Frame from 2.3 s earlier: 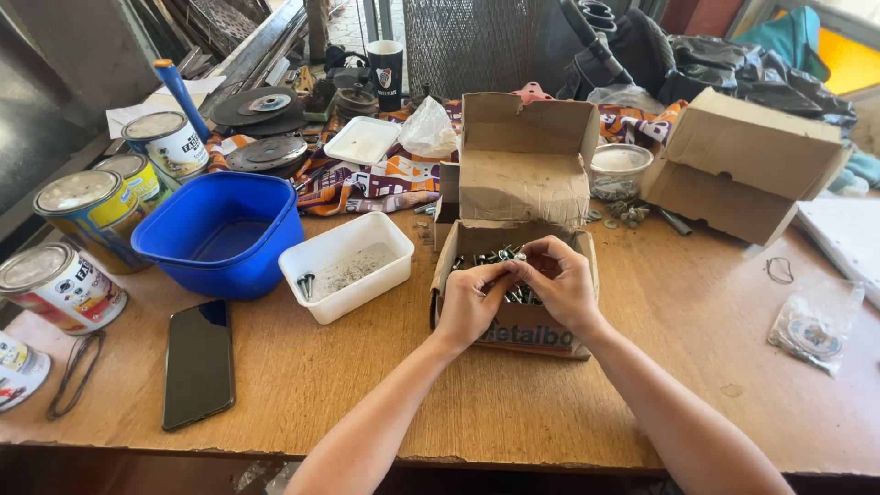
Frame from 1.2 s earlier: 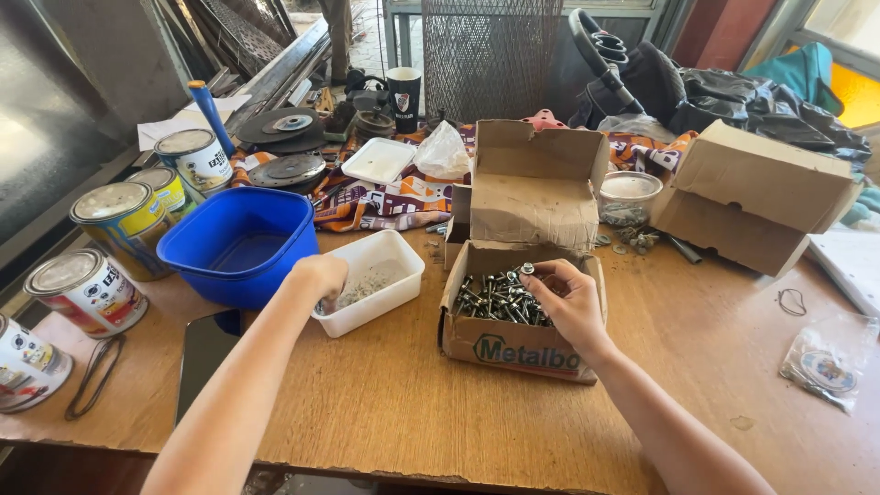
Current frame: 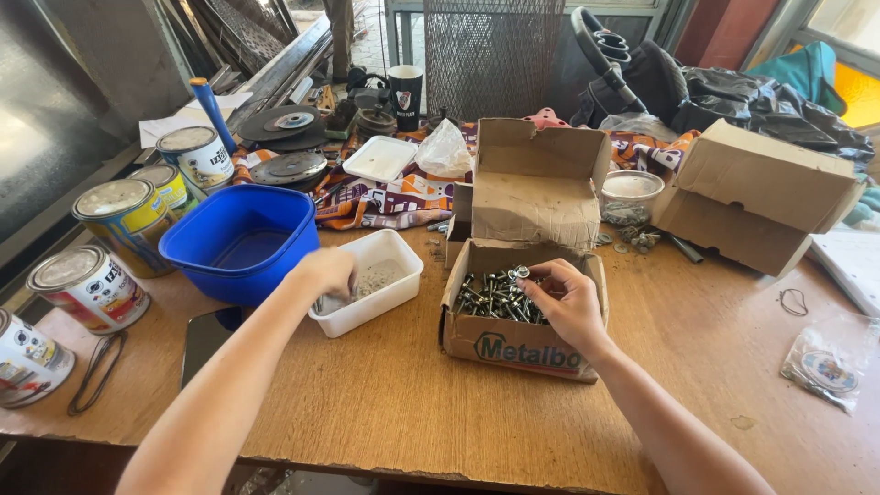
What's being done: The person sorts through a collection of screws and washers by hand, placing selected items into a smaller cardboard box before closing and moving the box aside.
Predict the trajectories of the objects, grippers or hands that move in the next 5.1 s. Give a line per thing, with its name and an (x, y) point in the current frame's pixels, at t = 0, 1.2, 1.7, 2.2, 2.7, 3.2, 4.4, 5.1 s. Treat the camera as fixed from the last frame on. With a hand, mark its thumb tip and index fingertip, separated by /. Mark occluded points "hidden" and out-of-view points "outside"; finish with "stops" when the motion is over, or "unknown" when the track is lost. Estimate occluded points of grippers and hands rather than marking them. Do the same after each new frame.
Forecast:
left hand: (346, 300)/(350, 293) (518, 291)/(522, 287) (516, 291)/(520, 287) (516, 286)/(519, 284) (520, 292)/(521, 287) (520, 289)/(524, 288) (526, 292)/(530, 293) (366, 277)/(361, 269)

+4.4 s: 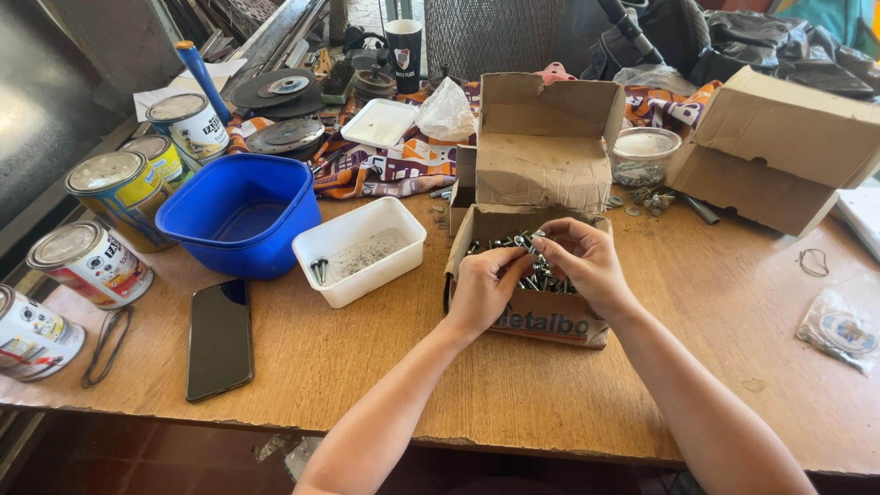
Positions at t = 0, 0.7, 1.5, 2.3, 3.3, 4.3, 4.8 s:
left hand: (536, 257)/(540, 257) (370, 245)/(364, 237) (353, 295)/(355, 292) (350, 290)/(350, 284) (392, 242)/(383, 235) (524, 242)/(531, 237) (532, 248)/(544, 244)
right hand: (537, 242)/(539, 235) (532, 245)/(541, 235) (533, 240)/(539, 230) (533, 243)/(538, 230) (532, 243)/(537, 234) (563, 222)/(548, 219) (531, 239)/(529, 228)

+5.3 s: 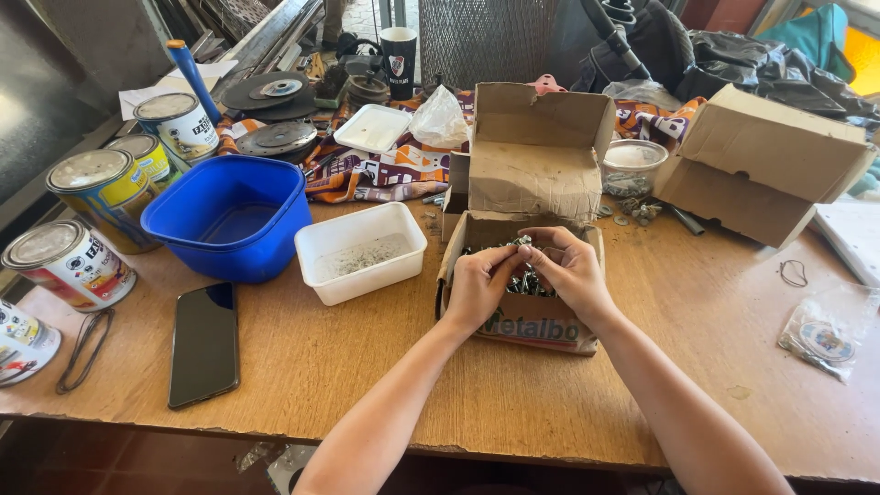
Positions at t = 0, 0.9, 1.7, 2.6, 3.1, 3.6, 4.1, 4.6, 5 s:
left hand: (527, 253)/(532, 251) (520, 252)/(528, 251) (523, 259)/(533, 256) (522, 266)/(529, 256) (373, 273)/(376, 259) (379, 279)/(380, 267) (385, 250)/(380, 242) (528, 254)/(526, 237) (527, 259)/(529, 248)
right hand: (524, 247)/(527, 236) (524, 248)/(521, 237) (521, 249)/(521, 241) (526, 248)/(528, 243) (555, 224)/(556, 245) (556, 226)/(546, 241) (553, 228)/(542, 240) (518, 257)/(515, 249) (528, 248)/(529, 241)

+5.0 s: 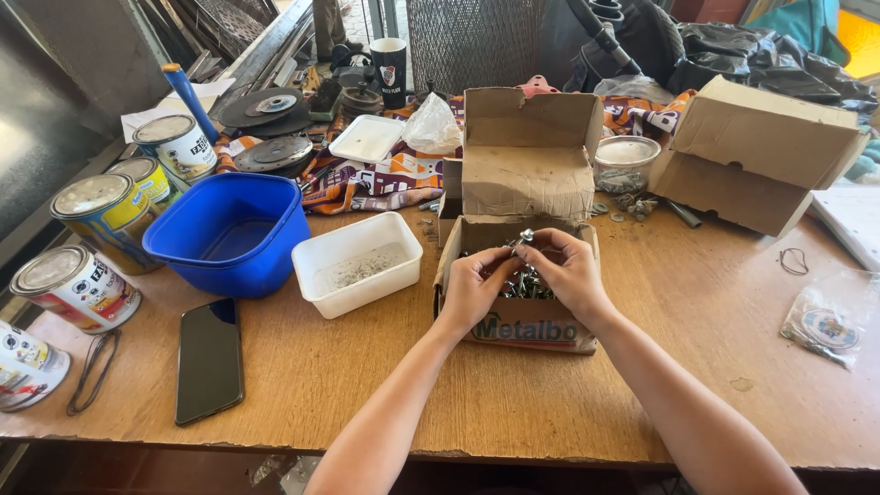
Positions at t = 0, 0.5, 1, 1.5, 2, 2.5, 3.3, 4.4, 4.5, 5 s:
metal screw with washer: (524, 238) (510, 240) (516, 246) (512, 243) (519, 246) (523, 248) (516, 246) (498, 235) (498, 235) (514, 242)
left hand: (520, 260)/(523, 250) (510, 254)/(519, 251) (516, 262)/(521, 252) (512, 256)/(518, 252) (517, 263)/(527, 259) (520, 265)/(531, 260) (517, 260)/(524, 261) (500, 248)/(516, 244) (500, 249)/(516, 244) (514, 258)/(519, 251)
right hand: (521, 250)/(522, 242) (515, 251)/(512, 242) (514, 252)/(515, 246) (513, 258)/(515, 240) (517, 251)/(519, 239) (517, 251)/(527, 245) (515, 258)/(512, 247) (560, 216)/(531, 225) (558, 217)/(529, 225) (515, 255)/(515, 241)

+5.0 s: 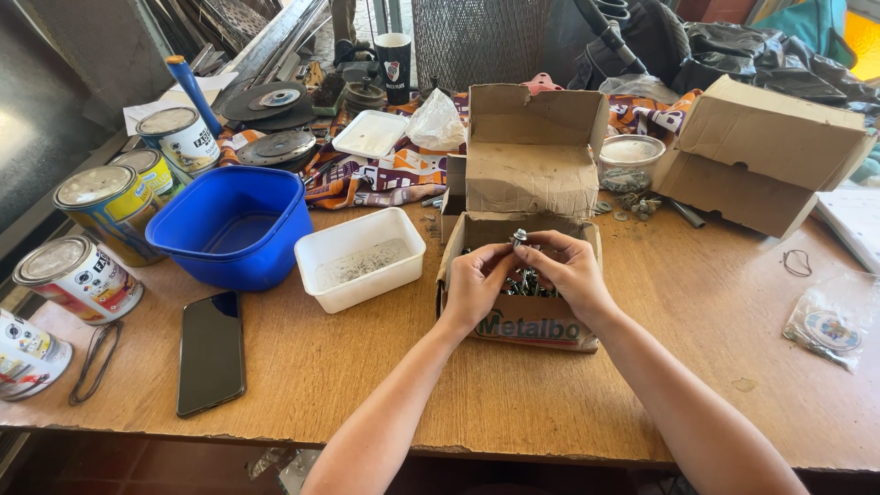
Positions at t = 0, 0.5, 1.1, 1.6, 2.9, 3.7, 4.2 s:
metal screw with washer: (518, 238) (511, 263) hidden hidden hidden hidden hidden
metal screw with washer: hidden hidden hidden (464, 228) (520, 244) (522, 246) (526, 248)
left hand: (518, 253)/(524, 247) (424, 238)/(426, 227) (364, 286)/(369, 278) (467, 244)/(457, 201) (516, 256)/(521, 247) (523, 259)/(529, 251) (524, 264)/(531, 254)
right hand: (519, 251)/(519, 237) (517, 267)/(525, 258) (515, 279)/(518, 267) (510, 258)/(513, 251) (519, 249)/(521, 233) (517, 253)/(527, 236) (519, 251)/(529, 242)

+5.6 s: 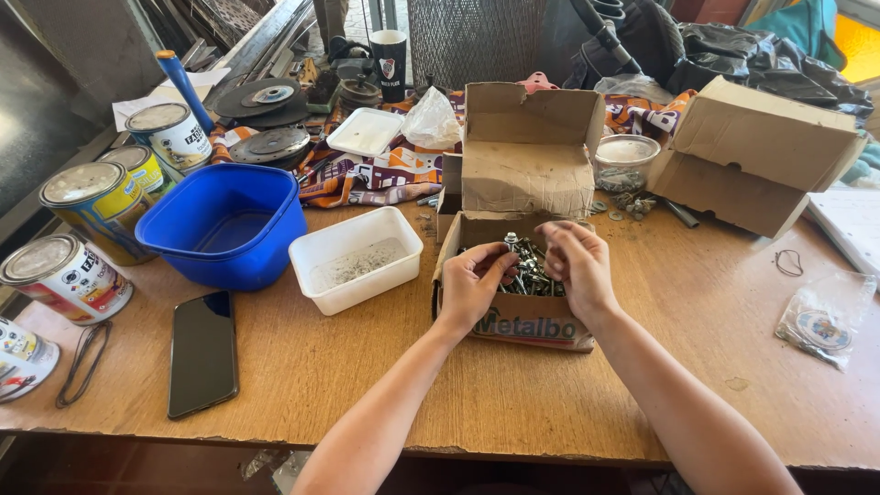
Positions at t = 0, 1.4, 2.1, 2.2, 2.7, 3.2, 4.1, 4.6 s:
Metalbo cardboard box of screws: (516, 267) (516, 267) (516, 267) (516, 267) (516, 267) (521, 274) (533, 319) (536, 319)
left hand: (515, 255)/(511, 248) (347, 296)/(355, 292) (339, 302)/(350, 289) (337, 302)/(348, 286) (360, 294)/(366, 263) (467, 334)/(473, 333) (480, 406)/(490, 404) (502, 359)/(494, 344)
right hand: (551, 225)/(539, 228) (517, 242)/(538, 261) (533, 228)/(544, 252) (544, 223)/(552, 243) (572, 312)/(581, 282) (562, 352)/(571, 328) (546, 364)/(520, 315) (593, 375)/(569, 378)

